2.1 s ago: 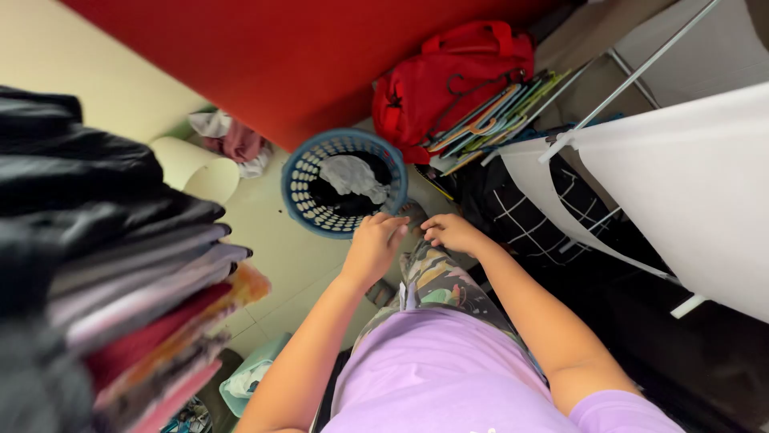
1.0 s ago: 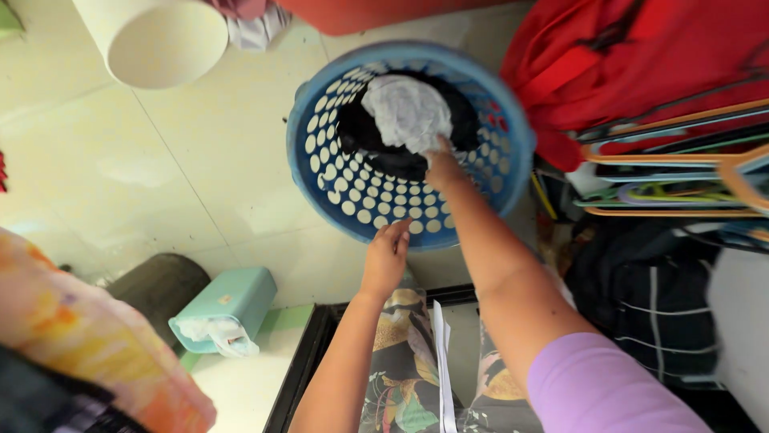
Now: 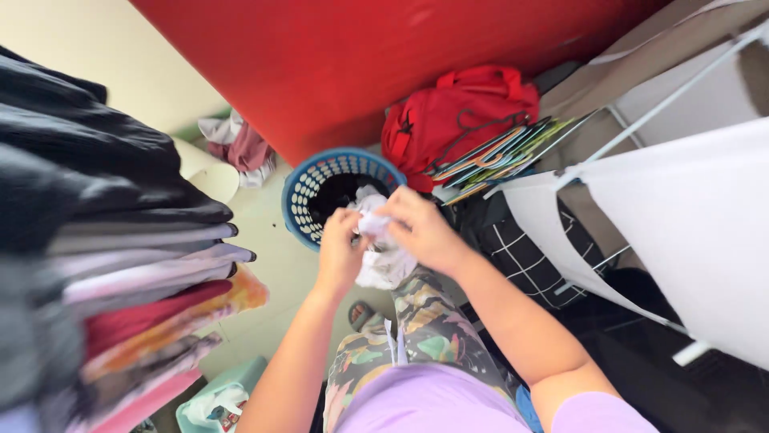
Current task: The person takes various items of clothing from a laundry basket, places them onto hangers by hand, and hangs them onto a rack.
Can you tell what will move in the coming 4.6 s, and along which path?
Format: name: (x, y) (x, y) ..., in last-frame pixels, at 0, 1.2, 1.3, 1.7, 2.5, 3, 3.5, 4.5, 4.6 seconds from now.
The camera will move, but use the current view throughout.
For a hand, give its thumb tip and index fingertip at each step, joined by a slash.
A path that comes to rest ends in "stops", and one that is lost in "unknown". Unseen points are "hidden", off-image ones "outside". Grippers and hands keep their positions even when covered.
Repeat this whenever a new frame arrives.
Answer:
white printed T-shirt: (382, 247) (378, 240) (381, 241) (394, 231) (392, 292) (388, 259) (397, 229) (357, 265) (367, 263)
left hand: (374, 237)/(369, 217) (268, 253)/(291, 196) (274, 253)/(294, 189) (311, 271)/(302, 182) (379, 316)/(384, 198) (327, 259)/(337, 185) (385, 247)/(404, 237) (342, 245)/(344, 205) (363, 267)/(359, 206)
right hand: (391, 226)/(375, 214) (507, 184)/(490, 146) (511, 187)/(494, 144) (467, 200)/(463, 148) (385, 263)/(379, 188) (365, 240)/(358, 200) (392, 210)/(380, 192) (412, 232)/(415, 195) (379, 232)/(388, 209)

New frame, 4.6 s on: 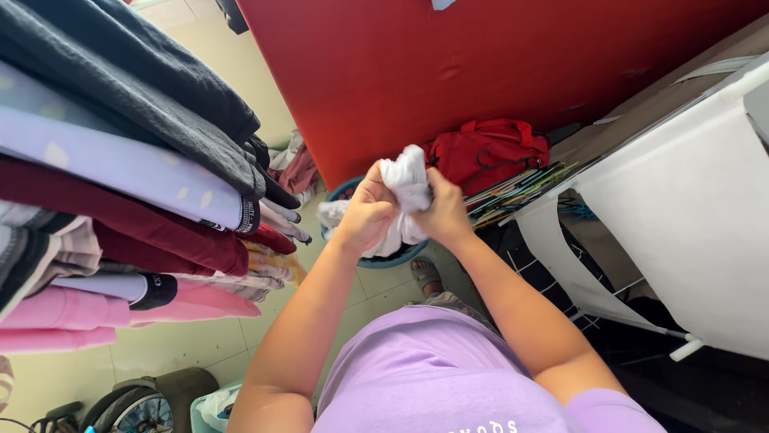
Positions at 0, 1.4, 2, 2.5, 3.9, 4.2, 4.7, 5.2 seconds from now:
white printed T-shirt: (402, 198) (382, 242) (385, 201) (390, 221) (372, 221) (387, 233) (407, 221) (429, 241)
left hand: (397, 213)/(399, 165) (374, 193)/(387, 197) (367, 193)/(346, 189) (352, 249)/(351, 239) (350, 272)/(345, 208) (350, 266)/(346, 196) (385, 206)/(398, 210) (411, 244)/(425, 205)
right hand: (409, 201)/(417, 182) (405, 249)/(391, 240) (435, 182)/(418, 179) (469, 177)/(466, 163) (456, 217)/(425, 194) (457, 205)/(432, 174) (444, 177)/(439, 170) (436, 235)/(421, 224)

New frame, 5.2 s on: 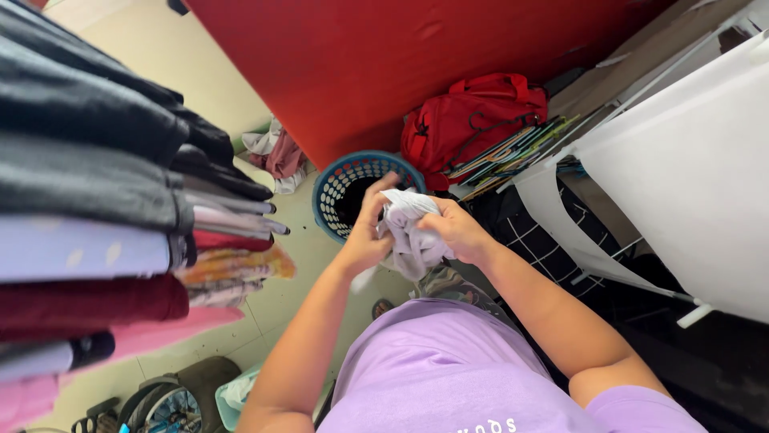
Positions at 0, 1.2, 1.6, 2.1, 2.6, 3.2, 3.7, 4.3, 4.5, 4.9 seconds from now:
white printed T-shirt: (412, 231) (422, 199) (415, 194) (373, 178) (348, 170) (369, 205) (367, 182) (422, 179) (406, 184) (344, 137)
dark gray plastic hanger: (481, 132) (481, 132) (497, 124) (397, 169) (355, 150) (327, 205) (335, 192) (403, 139) (338, 132) hidden
left hand: (394, 236)/(403, 195) (419, 144)/(418, 137) (398, 151)/(412, 123) (340, 160)/(346, 119) (309, 189)/(317, 143) (274, 222)/(278, 193) (283, 203)/(290, 166) (294, 152)/(271, 122) (329, 121)/(253, 59) unknown
right hand: (419, 224)/(403, 213) (453, 153)/(456, 149) (475, 137)/(485, 134) (439, 196)/(422, 184) (357, 215)/(344, 205) (433, 175)/(409, 145) (420, 180)/(400, 160) (525, 166)/(520, 144) (441, 204)/(424, 178) unknown

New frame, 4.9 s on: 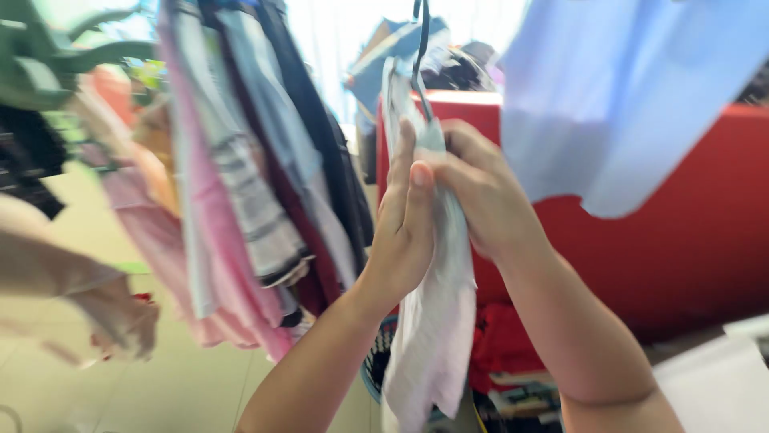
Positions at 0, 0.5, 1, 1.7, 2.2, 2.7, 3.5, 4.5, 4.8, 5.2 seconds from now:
white printed T-shirt: (433, 289) (377, 189) (362, 232) stops
dark gray shirt: hidden hidden hidden (421, 376) (421, 376) (423, 386) (407, 375) (494, 387) (506, 391) (472, 357)
dark gray plastic hanger: (421, 84) outside hidden hidden hidden hidden hidden hidden hidden hidden
left hand: (419, 169)/(407, 128) (373, 80)/(321, 43) (424, 275)/(402, 235) (460, 411)/(455, 412) (411, 397)/(410, 399) (403, 412)/(403, 406) (387, 386)/(403, 402) (403, 330)/(415, 330) (474, 370)/(473, 364) (407, 298)/(412, 315)
right hand: (428, 156)/(412, 147) (294, 13)/(295, 26) (401, 247)/(389, 237) outside (414, 423)/(413, 415) (432, 425)/(433, 427) outside (539, 408)/(516, 388) (561, 377)/(498, 358) (523, 360)/(528, 354)

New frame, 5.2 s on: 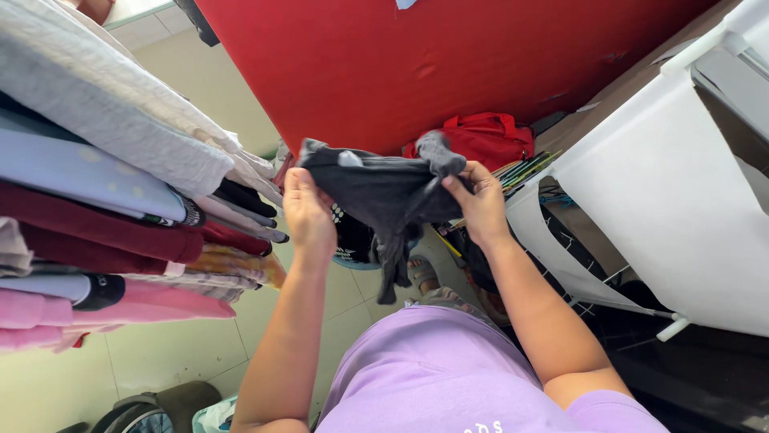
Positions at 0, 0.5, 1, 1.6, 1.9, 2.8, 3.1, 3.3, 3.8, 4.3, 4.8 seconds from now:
dark gray shirt: (387, 198) (374, 207) (384, 242) (392, 219) (380, 212) (422, 204) (429, 136) (430, 125) (409, 163) (344, 177) (340, 230)
orange plastic hanger: (511, 170) (511, 170) (511, 170) (511, 170) (511, 170) (511, 170) (511, 170) (484, 180) (460, 159) (387, 169) (341, 141)
left hand: (299, 167)/(312, 183) (328, 164)/(335, 171) (373, 184)/(375, 174) (372, 180)/(379, 178) (343, 168)/(343, 168) (406, 197)/(411, 188) (437, 177)/(447, 168) (431, 163)/(440, 154) (379, 181)/(389, 152) (352, 191)/(368, 160) (315, 183)/(312, 163)
right hand: (445, 177)/(449, 168) (415, 201)/(423, 183) (393, 229)/(387, 226) (413, 225)/(411, 204) (426, 211)/(419, 213) (458, 228)/(448, 212) (470, 203)/(486, 192) (473, 200)/(488, 200) (484, 166)/(485, 164) (404, 150)/(389, 142) (346, 204)/(346, 196)

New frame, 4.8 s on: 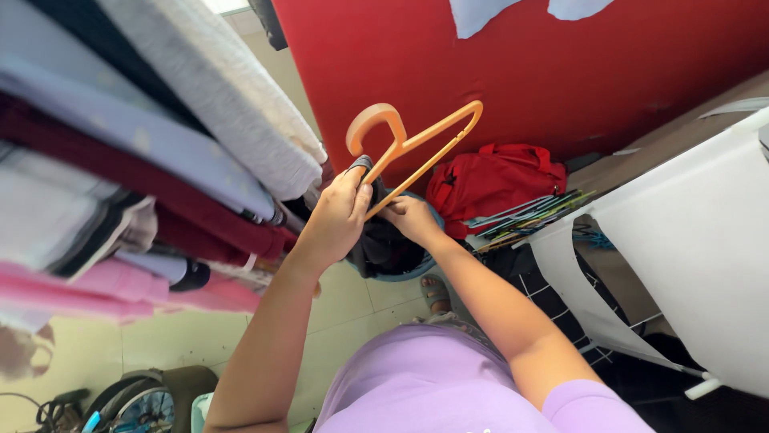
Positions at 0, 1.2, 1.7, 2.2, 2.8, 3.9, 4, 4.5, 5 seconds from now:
dark gray shirt: (379, 235) (414, 218) (437, 208) (283, 128) (242, 265) stops
orange plastic hanger: (399, 150) (419, 161) (423, 74) outside hidden hidden hidden hidden hidden
left hand: (368, 186)/(367, 166) (336, 139)/(334, 146) (418, 117)/(397, 66) outside outside (417, 262)/(416, 261) (409, 261)/(410, 260) (394, 280)/(396, 278) (400, 270)/(403, 267)
right hand: (382, 211)/(383, 204) (481, 205)/(482, 204) (455, 176)/(420, 129) outside outside (412, 289)/(407, 277) (408, 280)/(399, 272) (404, 272)/(401, 271) (385, 263)/(388, 261)

